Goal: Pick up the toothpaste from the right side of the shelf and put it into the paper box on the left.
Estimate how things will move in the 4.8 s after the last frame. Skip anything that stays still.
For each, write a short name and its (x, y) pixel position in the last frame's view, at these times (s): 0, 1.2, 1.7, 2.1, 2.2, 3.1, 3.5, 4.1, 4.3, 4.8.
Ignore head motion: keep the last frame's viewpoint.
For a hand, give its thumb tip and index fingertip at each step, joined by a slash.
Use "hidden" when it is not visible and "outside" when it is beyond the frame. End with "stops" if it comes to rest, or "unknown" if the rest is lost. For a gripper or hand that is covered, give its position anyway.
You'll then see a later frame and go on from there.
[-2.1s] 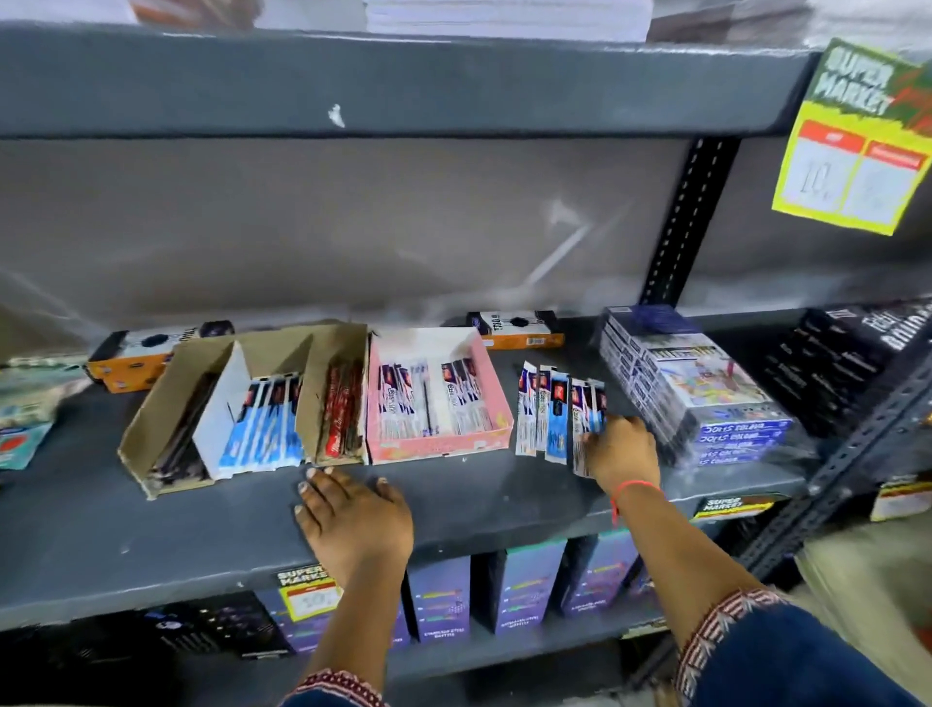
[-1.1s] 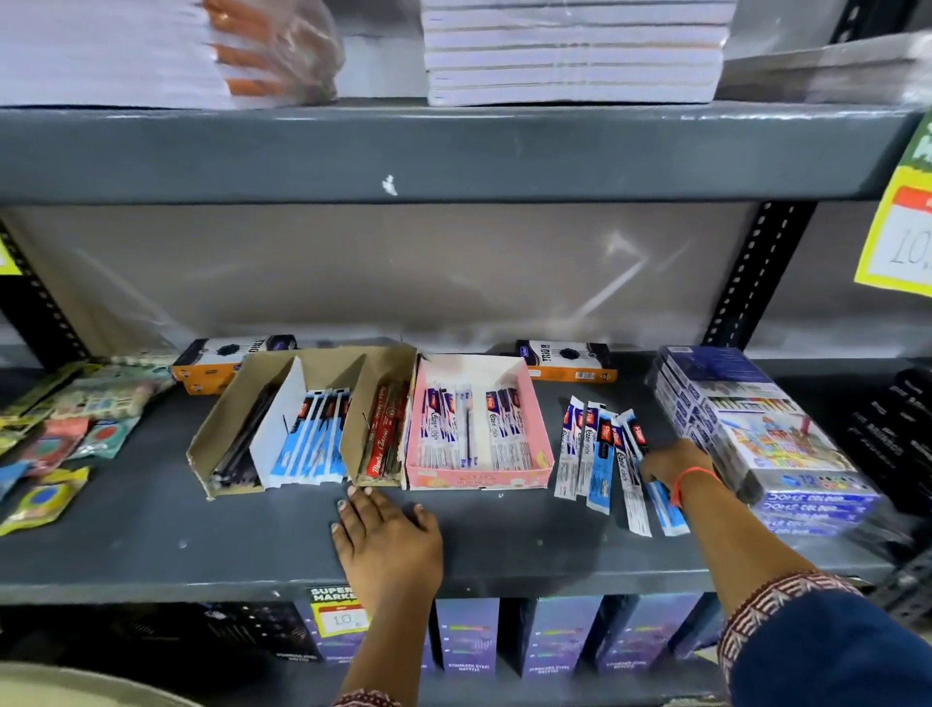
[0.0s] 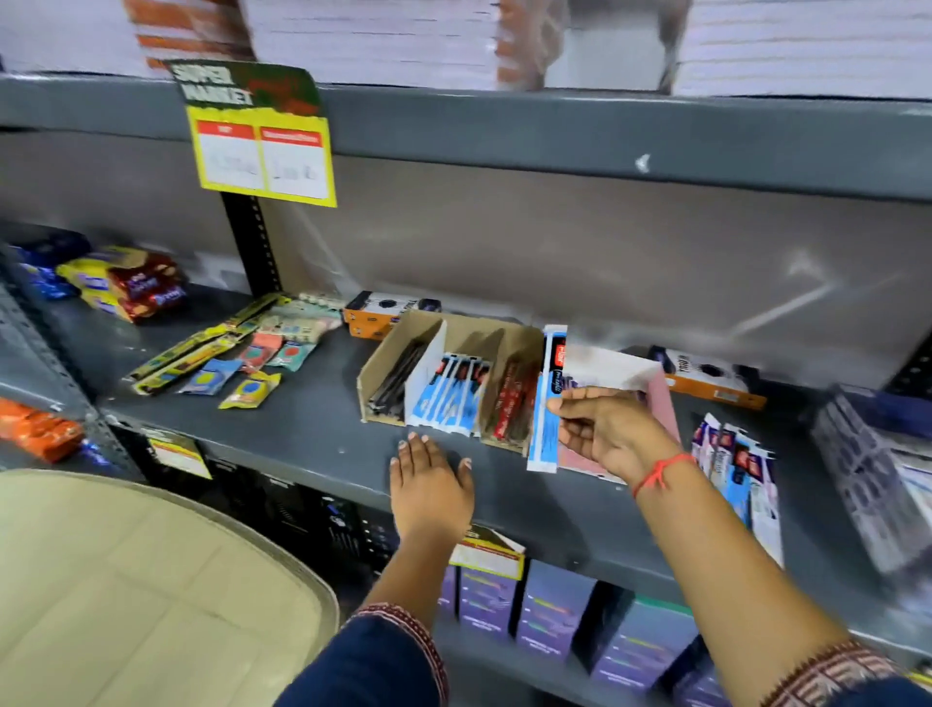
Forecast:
blue toothpaste packet: (549, 399) (452, 382) (448, 392) hidden hidden hidden hidden hidden hidden hidden
blue toothpaste packet: (738, 481) (738, 481) (738, 481) (738, 481) (738, 481) (725, 471) (732, 476) (749, 462) (752, 463) (665, 409)
left hand: (461, 457)/(417, 430) (404, 472)/(379, 452) (417, 454)/(373, 427) (522, 472)/(464, 446) (526, 470)/(469, 444) (526, 468)/(468, 443) (527, 468)/(469, 442) (526, 471)/(470, 444) (527, 469)/(471, 443) (512, 468)/(465, 441)
right hand: (547, 411)/(559, 400) (465, 382)/(470, 373) (581, 395)/(576, 382) (763, 467)/(761, 466) (755, 486)/(762, 490) (743, 481)/(742, 478) (735, 477)/(729, 476) (742, 461)/(752, 465) (756, 461)/(771, 470) (663, 434)/(672, 420)

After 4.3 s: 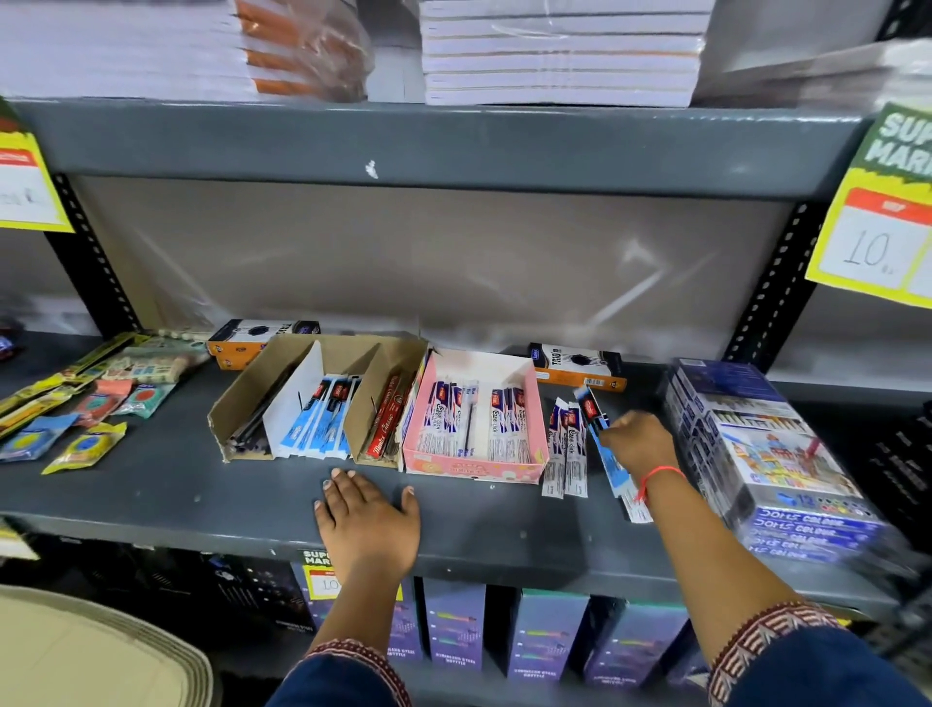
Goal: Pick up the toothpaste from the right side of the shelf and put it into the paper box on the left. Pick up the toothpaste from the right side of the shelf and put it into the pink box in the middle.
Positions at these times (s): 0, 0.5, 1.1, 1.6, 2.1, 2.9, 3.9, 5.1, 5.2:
blue toothpaste packet: (604, 442) (504, 404) (334, 412) (318, 403) (325, 409) (323, 415) hidden hidden hidden
white and purple toothpaste packet: (628, 485) (628, 485) (628, 485) (628, 485) (628, 485) (628, 485) (616, 443) (449, 378) (449, 381)
left hand: (402, 483)/(344, 465) (386, 485)/(338, 465) (228, 482)/(187, 464) (233, 472)/(194, 451) (231, 471)/(194, 451) (241, 485)/(205, 467) (371, 483)/(334, 460) stops
right hand: (609, 439)/(616, 445) (507, 428)/(506, 414) (338, 430)/(332, 419) (323, 377)/(334, 376) (339, 394)/(343, 397) (417, 394)/(419, 372) (614, 449)/(613, 452) (438, 418)/(442, 412) (440, 420)/(444, 414)

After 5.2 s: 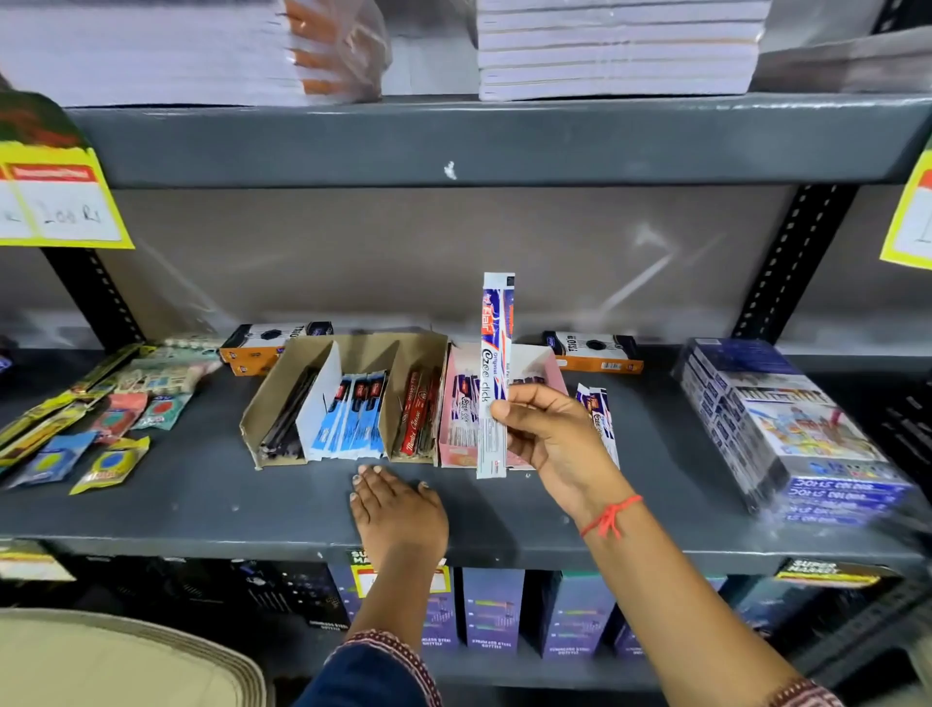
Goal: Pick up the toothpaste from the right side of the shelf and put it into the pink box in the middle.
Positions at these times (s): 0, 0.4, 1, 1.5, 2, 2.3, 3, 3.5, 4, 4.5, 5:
white and purple toothpaste packet: (495, 375) (496, 392) (480, 408) (487, 411) hidden hidden hidden hidden hidden hidden hidden
white and purple toothpaste packet: (603, 426) (603, 426) (603, 426) (603, 426) (616, 433) (616, 434) (613, 421) (626, 407) (530, 381) (532, 379) (531, 404)
right hand: (487, 414)/(495, 408) (500, 405)/(500, 390) (488, 411)/(476, 416) (618, 443)/(633, 448) (632, 436)/(629, 431) (620, 431)/(623, 431) (619, 434)/(627, 431) (613, 426)/(627, 417) (519, 411)/(518, 392) (528, 411)/(530, 396) (550, 400)/(547, 391)

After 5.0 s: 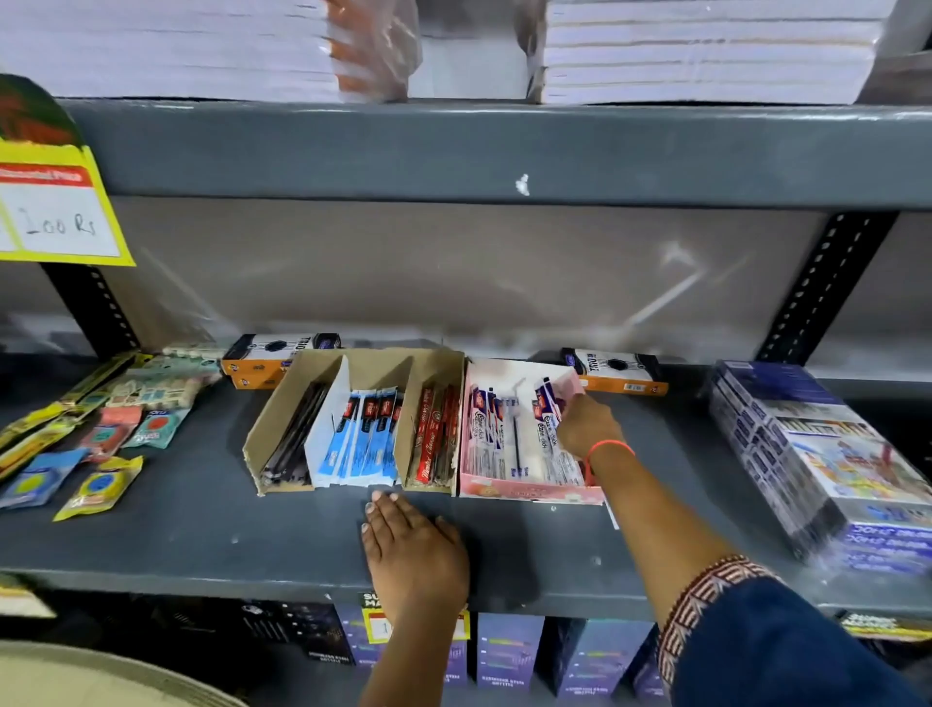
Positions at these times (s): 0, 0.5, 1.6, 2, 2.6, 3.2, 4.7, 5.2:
white and purple toothpaste packet: (609, 510) (617, 492) (677, 472) (672, 478) (594, 413) (557, 440) (535, 430) hidden
right hand: (576, 426)/(571, 415) (599, 408)/(592, 418) (627, 485)/(649, 479) (606, 489)/(629, 481) (586, 445)/(576, 437) (556, 449)/(555, 453) (538, 437)/(532, 438) (507, 452)/(507, 443)

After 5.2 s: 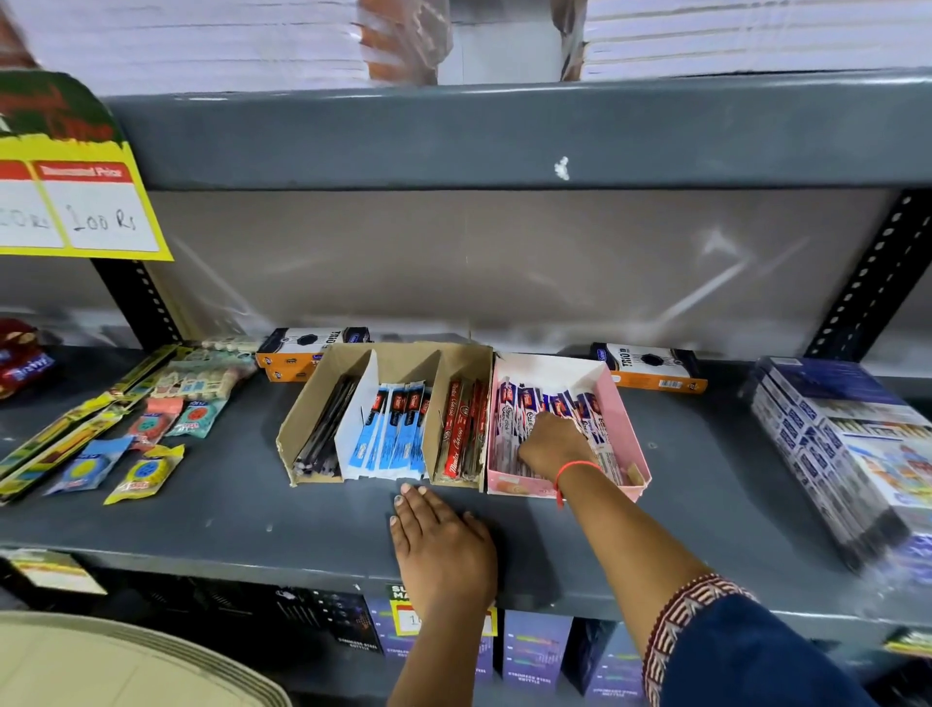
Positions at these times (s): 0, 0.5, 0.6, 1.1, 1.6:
right hand: (536, 448)/(536, 439) (510, 455)/(503, 436) (518, 457)/(506, 433) (520, 449)/(531, 423) (524, 430)/(537, 408)

